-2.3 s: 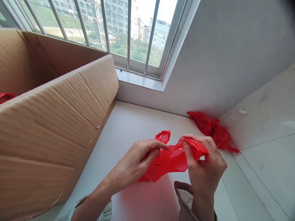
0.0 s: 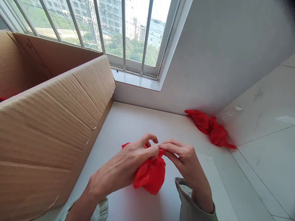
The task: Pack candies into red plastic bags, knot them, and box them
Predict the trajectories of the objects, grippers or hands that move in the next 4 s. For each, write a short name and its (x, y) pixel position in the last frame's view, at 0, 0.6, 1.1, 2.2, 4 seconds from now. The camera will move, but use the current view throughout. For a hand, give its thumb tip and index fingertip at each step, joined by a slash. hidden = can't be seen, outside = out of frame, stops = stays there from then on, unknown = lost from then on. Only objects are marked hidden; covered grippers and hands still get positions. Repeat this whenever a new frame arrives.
red plastic bag of candies: (151, 173) (165, 155) (157, 160) (52, 36) hidden
left hand: (149, 160)/(152, 167) (138, 155)/(142, 168) (132, 159)/(135, 168) unknown
right hand: (163, 151)/(154, 153) (187, 138)/(183, 137) (182, 140)/(177, 141) outside (168, 99)/(166, 96)

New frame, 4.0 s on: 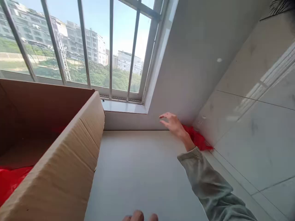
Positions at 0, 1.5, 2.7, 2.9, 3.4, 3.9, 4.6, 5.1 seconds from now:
red plastic bag of candies: (192, 135) (153, 162) (148, 176) (153, 176) (150, 177) (154, 179) (161, 166) (167, 169)
right hand: (162, 122)/(160, 120) (168, 159)/(164, 153) (159, 164)/(152, 164) (157, 166)/(149, 161) (160, 162)/(152, 158) (161, 180)/(151, 166) (174, 151)/(173, 150) (181, 149)/(182, 148)

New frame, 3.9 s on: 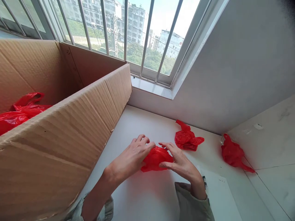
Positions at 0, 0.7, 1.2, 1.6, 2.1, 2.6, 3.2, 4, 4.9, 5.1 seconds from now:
red plastic bag of candies: (156, 159) (166, 151) (171, 157) (170, 161) (162, 157) (155, 158) (163, 156) (163, 157) (168, 160) (167, 162)
left hand: (141, 158)/(154, 152) (141, 140)/(142, 142) (152, 177)/(165, 186) (143, 184)/(152, 176) (142, 167)/(155, 167) unknown
right hand: (163, 163)/(157, 147) (188, 143)/(187, 142) (198, 145)/(200, 144) (219, 146)/(216, 145) (187, 161)/(181, 158) (169, 152)/(168, 155) (180, 167)/(185, 160) (186, 156)/(182, 145) (201, 162)/(196, 150) (198, 163)/(194, 147)

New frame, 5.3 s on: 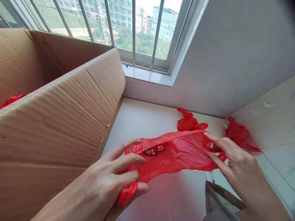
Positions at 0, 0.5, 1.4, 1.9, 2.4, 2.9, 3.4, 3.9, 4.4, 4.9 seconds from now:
red plastic bag of candies: (170, 154) (168, 153) (157, 151) (155, 149) (157, 157) (157, 147) stops
red wrapped candy: hidden hidden hidden hidden (156, 145) (160, 162) (169, 166) (171, 158) (168, 154) (165, 158)
left hand: (141, 184)/(137, 201) (140, 178)/(144, 184) (138, 174)/(148, 181) (140, 171)/(152, 168) (156, 183)/(152, 165) (156, 162)/(156, 171) (163, 162)/(157, 179) (165, 161)/(153, 176) (163, 152)/(153, 175) (163, 148)/(151, 164)
right hand: (208, 149)/(202, 136) (198, 152)/(193, 137) (153, 158)/(147, 155) (152, 150)/(146, 148) (158, 144)/(152, 144) (163, 168)/(158, 161) (175, 160)/(175, 171) (174, 153)/(175, 161) (175, 149)/(177, 162) (169, 153)/(171, 165)

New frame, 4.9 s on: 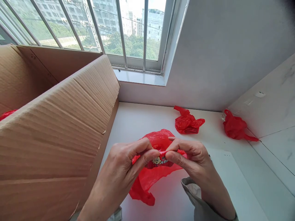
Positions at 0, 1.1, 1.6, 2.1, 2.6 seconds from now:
red plastic bag of candies: (154, 167) (154, 167) (154, 167) (150, 161) (150, 161)
red wrapped candy: (160, 159) (161, 150) (156, 153) hidden hidden
left hand: (157, 149)/(147, 167) (156, 151)/(147, 169) (145, 162)/(148, 162) (136, 162)/(138, 178) (136, 164)/(141, 175)
right hand: (164, 154)/(166, 166) (165, 152)/(170, 156) (165, 150)/(163, 156) (157, 152)/(154, 156) (159, 155)/(155, 156)

